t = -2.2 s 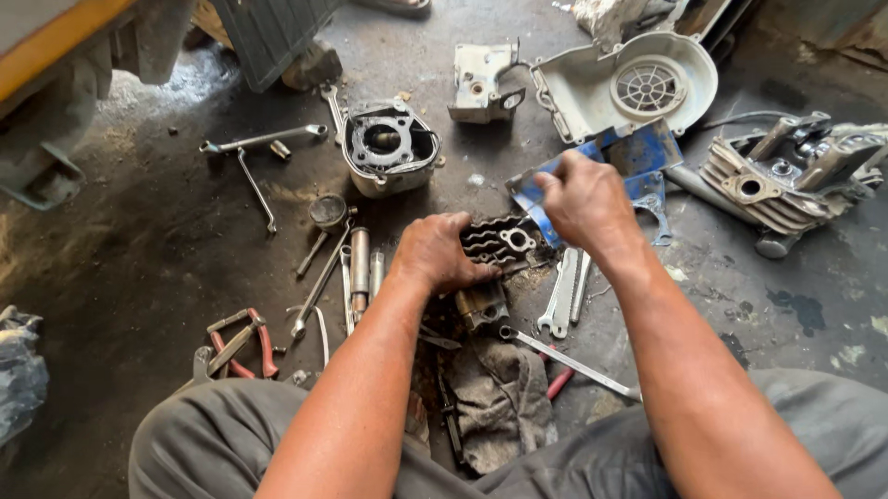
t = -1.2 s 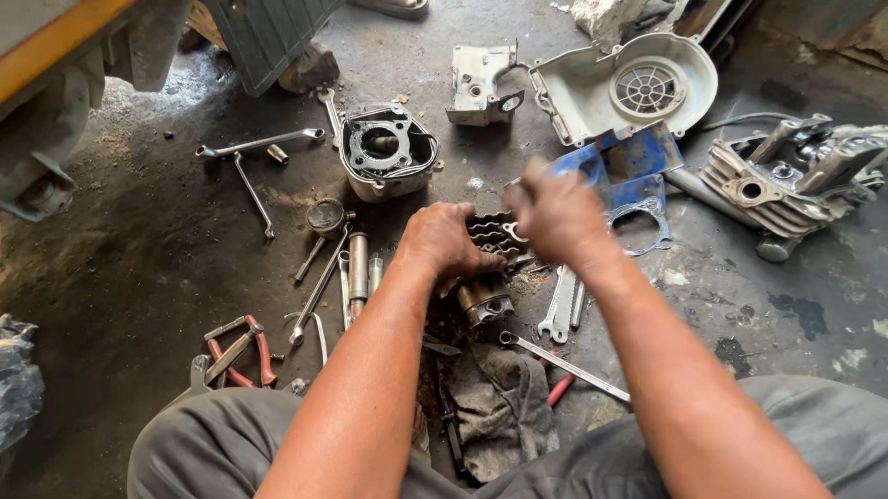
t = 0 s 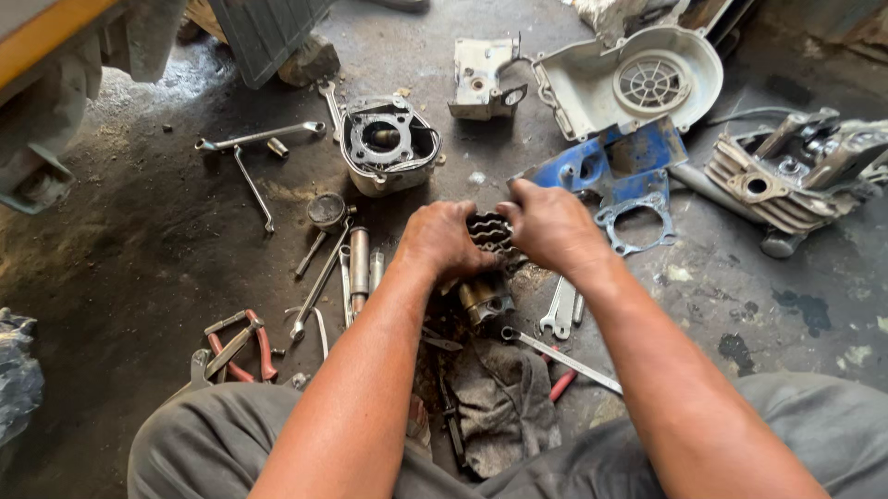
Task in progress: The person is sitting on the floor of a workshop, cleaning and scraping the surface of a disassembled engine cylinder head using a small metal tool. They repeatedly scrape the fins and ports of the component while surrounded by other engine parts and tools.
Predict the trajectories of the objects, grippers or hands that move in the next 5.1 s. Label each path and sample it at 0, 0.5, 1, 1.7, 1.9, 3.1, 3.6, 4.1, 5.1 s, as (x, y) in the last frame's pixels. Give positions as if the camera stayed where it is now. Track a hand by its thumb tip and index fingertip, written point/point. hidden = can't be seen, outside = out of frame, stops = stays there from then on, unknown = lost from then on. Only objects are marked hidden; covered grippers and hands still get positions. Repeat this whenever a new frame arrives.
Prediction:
small green-handled screwdriver: (522, 215) (525, 212) (538, 202) (525, 197) (523, 202) hidden hidden (517, 210) (513, 205)
right hand: (504, 202)/(517, 203) (522, 184)/(531, 193) (552, 183)/(546, 206) (519, 179)/(529, 189) (515, 180)/(528, 184) (516, 193)/(534, 196) (530, 177)/(547, 186) (502, 191)/(520, 199) (498, 192)/(511, 199)

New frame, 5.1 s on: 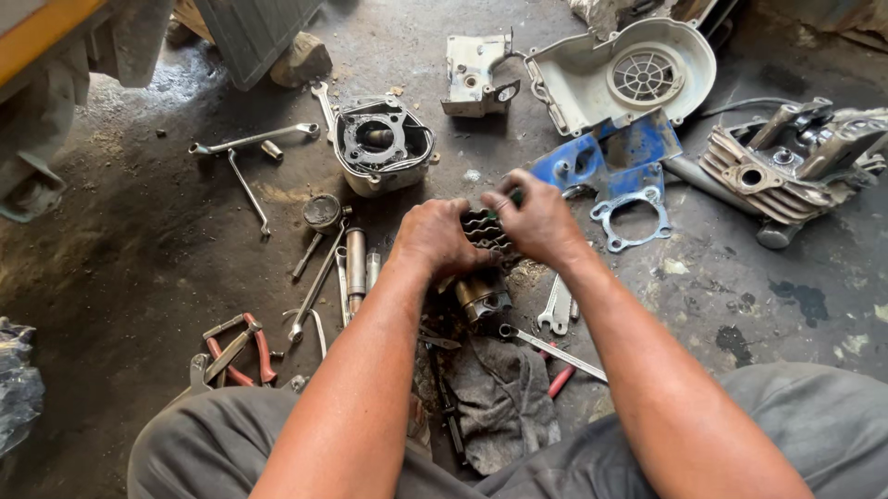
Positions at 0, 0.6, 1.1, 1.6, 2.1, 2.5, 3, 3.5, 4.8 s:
dark finned engine cylinder: (481, 233) (491, 232) (488, 231) (485, 221) (480, 214) (481, 221) (488, 224) (490, 233) (485, 218)
small green-handled screwdriver: (502, 205) (538, 185) (566, 170) (548, 177) (529, 192) (523, 193) (556, 178) (559, 176) (531, 223)
left hand: (496, 263)/(464, 222) (501, 260)/(471, 218) (500, 259)/(466, 214) (497, 248)/(464, 202) (496, 239)/(458, 195) (497, 247)/(468, 195) (500, 251)/(470, 207) (502, 261)/(471, 217) (497, 245)/(466, 199)
right hand: (487, 192)/(501, 199) (543, 178)/(558, 178) (544, 175)/(558, 174) (527, 168)/(536, 174) (512, 183)/(522, 190) (507, 186)/(514, 193) (530, 172)/(535, 197) (538, 177)/(554, 174) (514, 220)/(516, 214)

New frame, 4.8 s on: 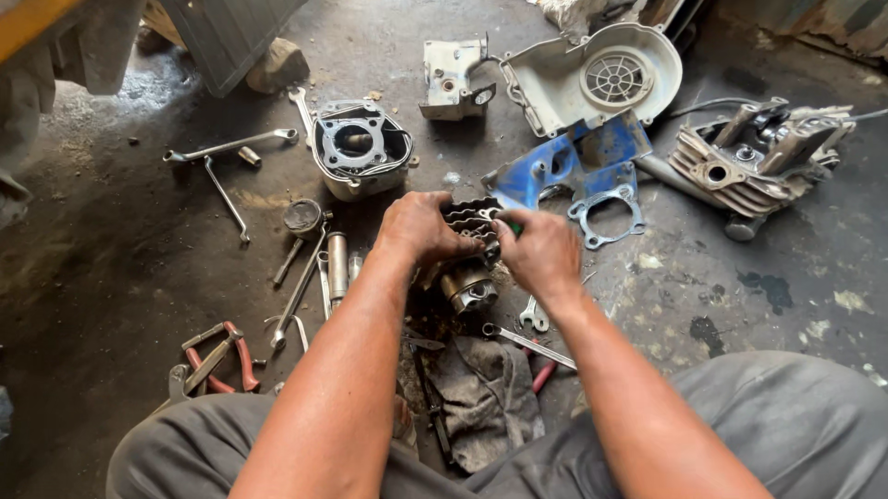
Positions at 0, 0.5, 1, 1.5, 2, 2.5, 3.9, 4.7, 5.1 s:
dark finned engine cylinder: (466, 223) (469, 220) (479, 245) stops
small green-handled screwdriver: (511, 226) (520, 204) (529, 181) (528, 192) (527, 202) hidden (524, 213) (523, 198) (520, 201)
left hand: (479, 249)/(447, 205) (487, 240)/(448, 203) (493, 262)/(462, 233) (492, 264)/(462, 226) (493, 265)/(461, 238) stops
right hand: (494, 224)/(496, 218) (493, 221)/(497, 222) (511, 188)/(520, 189) (536, 182)/(539, 187) (520, 199)/(530, 199) (546, 183)/(552, 184) (512, 203)/(521, 202) (517, 193)/(524, 193) (508, 193)/(514, 194)

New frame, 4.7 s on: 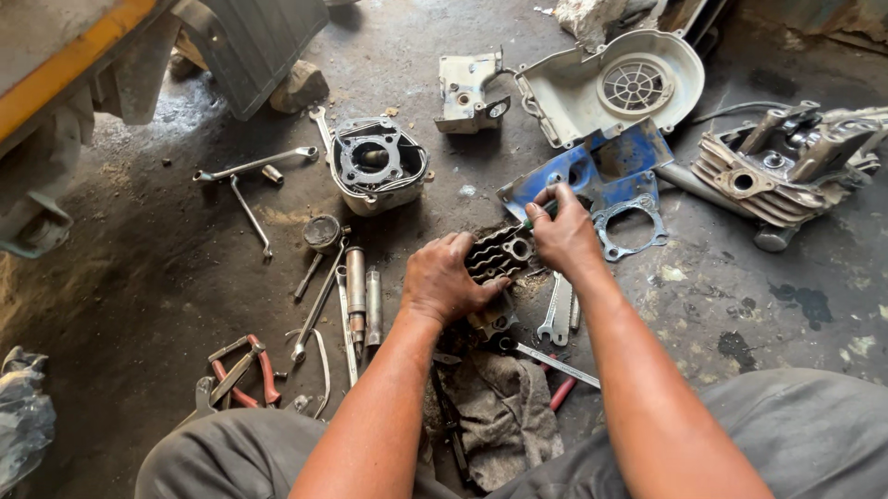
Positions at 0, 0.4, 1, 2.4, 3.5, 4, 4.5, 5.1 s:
dark finned engine cylinder: (490, 261) (489, 262) (491, 261) (480, 254) (482, 273) (480, 281) (483, 271) (492, 260)
left hand: (505, 282)/(472, 253) (506, 282)/(472, 256) (506, 282)/(473, 253) (497, 269)/(469, 247) (481, 310)/(462, 242) (464, 329)/(446, 255) (462, 302)/(437, 250) (487, 301)/(460, 237)
right hand: (531, 208)/(539, 208) (522, 208)/(529, 210) (538, 194)/(543, 190) (522, 215)/(540, 201) (535, 221)/(554, 218) (510, 235)/(539, 215) (534, 219)/(544, 213) (533, 255)/(531, 243)

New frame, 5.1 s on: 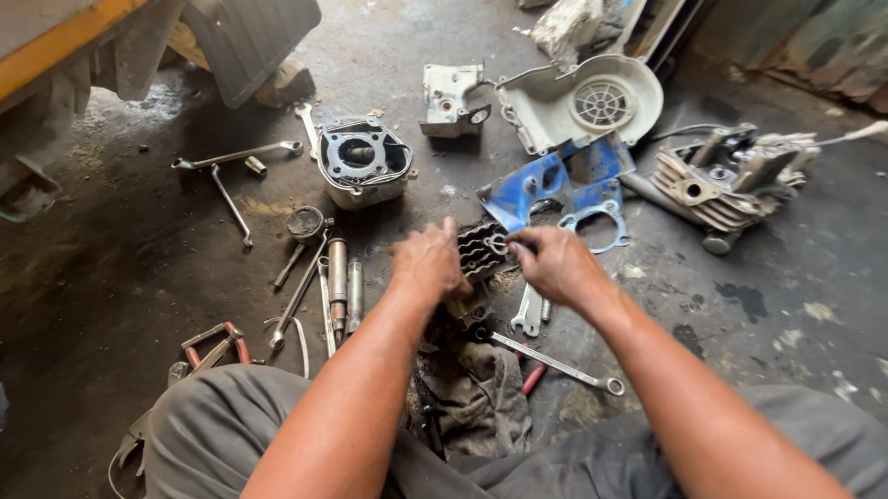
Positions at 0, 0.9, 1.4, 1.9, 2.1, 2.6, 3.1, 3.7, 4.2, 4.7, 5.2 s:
dark finned engine cylinder: (473, 254) (464, 256) (462, 254) (463, 254) (462, 262) stops
small green-handled screwdriver: hidden hidden hidden hidden hidden (514, 260) (511, 284) (507, 312) stops
flat silver open-end wrench: (527, 308) (527, 308) (527, 308) (527, 308) (527, 308) (527, 308) (527, 308) (555, 233) (513, 221) (542, 220) (517, 211)
left hand: (469, 291)/(444, 234) (476, 273)/(459, 231) (476, 260)/(463, 234) (474, 260)/(464, 235) (464, 259)/(458, 237) (460, 222)/(456, 240) (449, 213)/(457, 237) (435, 211)/(449, 229) (429, 215)/(443, 233) (424, 215)/(440, 237) (422, 214)/(439, 240)
right hand: (512, 245)/(508, 237) (498, 263)/(496, 255) (486, 259)/(485, 239) (483, 267)/(482, 251) (516, 248)/(510, 240) (502, 261)/(497, 255) (523, 323)/(531, 315) (560, 235)/(562, 248) (499, 214)/(494, 215) (554, 221)/(533, 213) (512, 229)/(489, 228)

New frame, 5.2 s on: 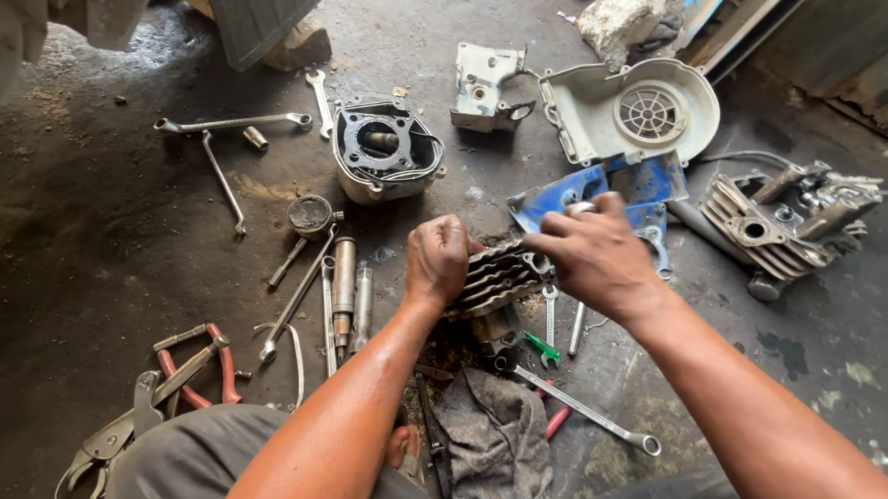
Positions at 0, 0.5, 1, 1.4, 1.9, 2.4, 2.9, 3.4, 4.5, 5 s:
flat silver open-end wrench: (558, 222) (561, 238) (565, 234) (607, 254) (571, 322) (553, 304) (554, 299) (552, 295) (590, 258) (559, 286)
right hand: (560, 251)/(532, 246) (564, 243)/(554, 243) (563, 248)/(550, 243) (611, 266)/(607, 251) (581, 344)/(564, 306) (546, 306)/(548, 294) (553, 298)/(540, 306) (540, 298)/(546, 289) (573, 267)/(574, 235) (565, 300)/(538, 264)

